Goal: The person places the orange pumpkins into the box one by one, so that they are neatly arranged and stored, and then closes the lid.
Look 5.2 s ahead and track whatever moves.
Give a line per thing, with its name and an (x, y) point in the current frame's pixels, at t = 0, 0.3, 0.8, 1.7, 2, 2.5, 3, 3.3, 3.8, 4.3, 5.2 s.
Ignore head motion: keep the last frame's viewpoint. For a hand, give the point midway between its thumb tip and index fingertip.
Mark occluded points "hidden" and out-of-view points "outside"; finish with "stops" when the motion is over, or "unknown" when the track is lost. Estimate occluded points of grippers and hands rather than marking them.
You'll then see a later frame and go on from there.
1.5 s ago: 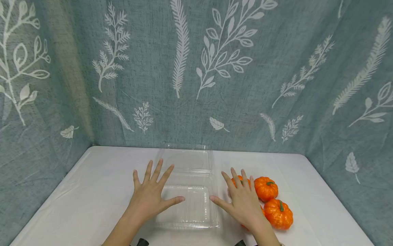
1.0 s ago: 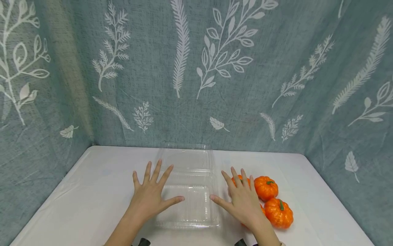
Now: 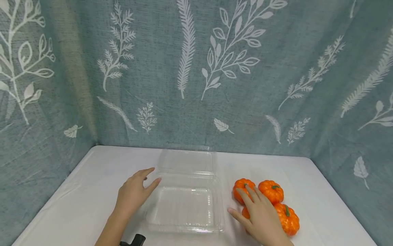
left hand: (151, 172) (145, 179) (143, 184) (146, 187) stops
right hand: (224, 196) (230, 204) (239, 214) (243, 214) (243, 212) (241, 209) (240, 210) (239, 213) (238, 214) (238, 217) (241, 206)

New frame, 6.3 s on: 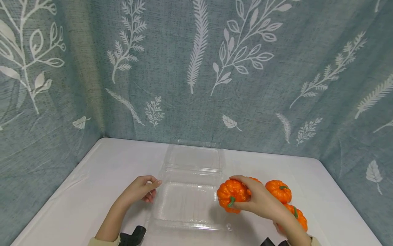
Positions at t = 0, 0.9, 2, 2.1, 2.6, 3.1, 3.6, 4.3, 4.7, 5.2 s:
small orange pumpkin: (233, 196) (195, 186) (178, 185) stops
right hand: (221, 189) (185, 181) (168, 180) (167, 181) (167, 180) (167, 179) (170, 177) (170, 176) (174, 174) (182, 183)

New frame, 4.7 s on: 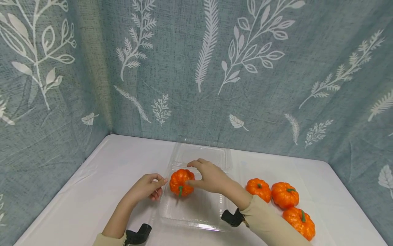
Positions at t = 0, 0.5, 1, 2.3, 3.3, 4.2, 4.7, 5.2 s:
right hand: (180, 173) (189, 182) (197, 185) (244, 214) (280, 223) (278, 221) (278, 217) (278, 216)

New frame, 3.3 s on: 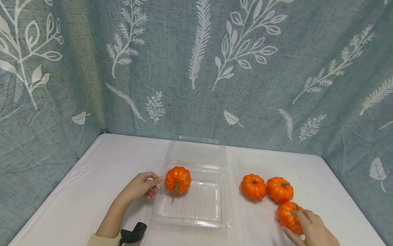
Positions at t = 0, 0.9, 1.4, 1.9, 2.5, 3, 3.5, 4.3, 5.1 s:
small orange pumpkin: (292, 217) (292, 217) (292, 218) (293, 217) (293, 216) (293, 216) (293, 215) (293, 217) (287, 224)
right hand: (275, 218) (273, 216) (273, 212) (273, 211) (273, 211) (273, 211) (274, 209) (278, 214) (271, 217)

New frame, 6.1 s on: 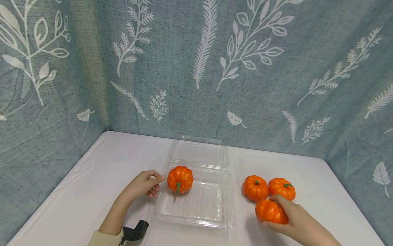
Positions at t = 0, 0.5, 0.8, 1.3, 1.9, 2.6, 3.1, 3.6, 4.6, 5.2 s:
small orange pumpkin: (271, 214) (243, 205) (224, 201) (200, 197) (183, 199) (177, 200) (174, 202) stops
right hand: (254, 208) (228, 202) (210, 198) (187, 196) (172, 195) (166, 195) (166, 196) (168, 197) (169, 199) (175, 197)

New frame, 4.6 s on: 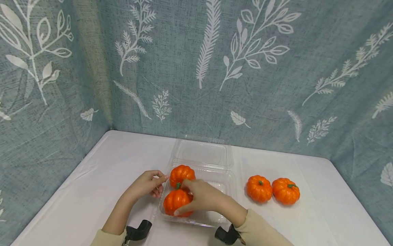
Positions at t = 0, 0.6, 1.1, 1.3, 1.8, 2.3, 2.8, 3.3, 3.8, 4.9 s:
right hand: (171, 199) (177, 198) (190, 197) (198, 197) (212, 196) (227, 191) (241, 188) (246, 183) (247, 175) (245, 176)

